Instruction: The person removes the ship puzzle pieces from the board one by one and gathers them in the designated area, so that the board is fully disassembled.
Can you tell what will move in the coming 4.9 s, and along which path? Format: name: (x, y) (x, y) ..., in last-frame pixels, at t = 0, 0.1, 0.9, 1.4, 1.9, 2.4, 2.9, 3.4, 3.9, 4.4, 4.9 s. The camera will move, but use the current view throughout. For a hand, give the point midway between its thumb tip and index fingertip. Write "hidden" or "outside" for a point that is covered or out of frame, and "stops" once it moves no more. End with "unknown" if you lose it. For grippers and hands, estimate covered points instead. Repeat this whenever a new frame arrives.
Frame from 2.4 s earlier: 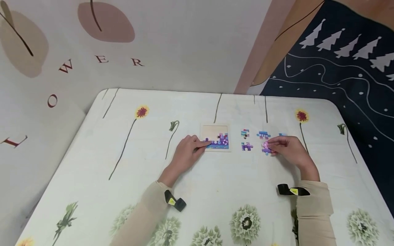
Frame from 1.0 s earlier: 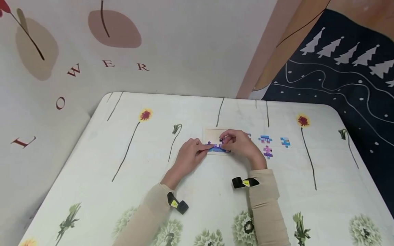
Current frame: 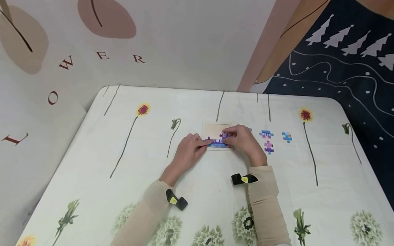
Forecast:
purple and pink puzzle piece with dark spot: (224, 135) (224, 135) (225, 135) (225, 135) (225, 135) (226, 134) (226, 132) (270, 144) (290, 152) stops
right hand: (217, 136) (217, 136) (218, 135) (220, 134) (222, 134) (223, 134) (224, 132) (268, 143) (288, 148) stops

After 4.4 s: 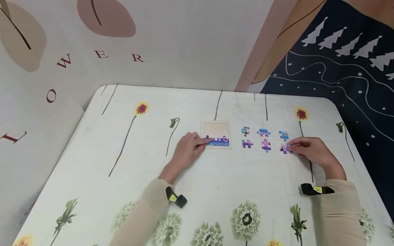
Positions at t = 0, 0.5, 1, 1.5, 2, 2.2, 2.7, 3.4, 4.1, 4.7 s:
blue corner puzzle piece with orange spot: (209, 142) (209, 142) (209, 142) (209, 142) (208, 141) (208, 142) (208, 141) (208, 141) (208, 141) (224, 140)
left hand: (203, 143) (203, 143) (203, 143) (204, 146) (207, 151) stops
right hand: (284, 146) (283, 147) (233, 125) (209, 130) (204, 135) (203, 135) (203, 135) (203, 136) (202, 137) (222, 135)

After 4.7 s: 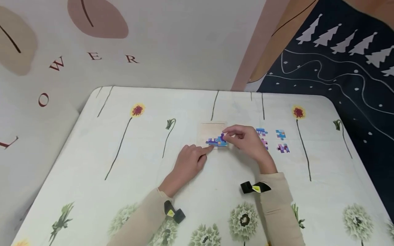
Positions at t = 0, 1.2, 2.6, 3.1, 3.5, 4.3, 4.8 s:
blue corner puzzle piece with orange spot: (221, 141) (246, 158) hidden hidden hidden hidden hidden
right hand: (218, 135) (242, 155) (209, 140) stops

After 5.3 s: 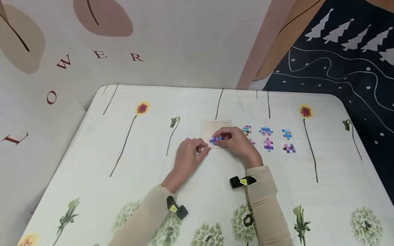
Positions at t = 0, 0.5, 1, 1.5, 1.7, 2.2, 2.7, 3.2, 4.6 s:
blue and purple edge puzzle piece: (215, 141) (215, 140) (215, 140) (243, 143) (264, 154) (269, 159) stops
right hand: (209, 140) (209, 139) (209, 138) (239, 141) (260, 150) (267, 156) (266, 157) (249, 145) (218, 141)

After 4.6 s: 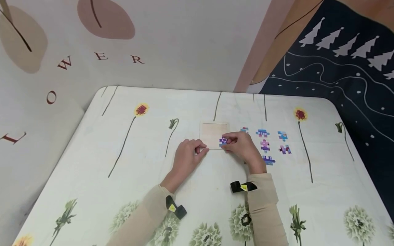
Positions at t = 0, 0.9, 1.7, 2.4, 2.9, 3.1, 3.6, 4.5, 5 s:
purple and blue corner puzzle piece with white ring: (223, 142) (224, 141) (223, 140) (223, 140) (223, 141) (222, 140) (255, 144) (291, 163) (290, 164)
right hand: (217, 142) (217, 141) (217, 140) (217, 138) (217, 138) (217, 137) (249, 142) (289, 160) (287, 161)

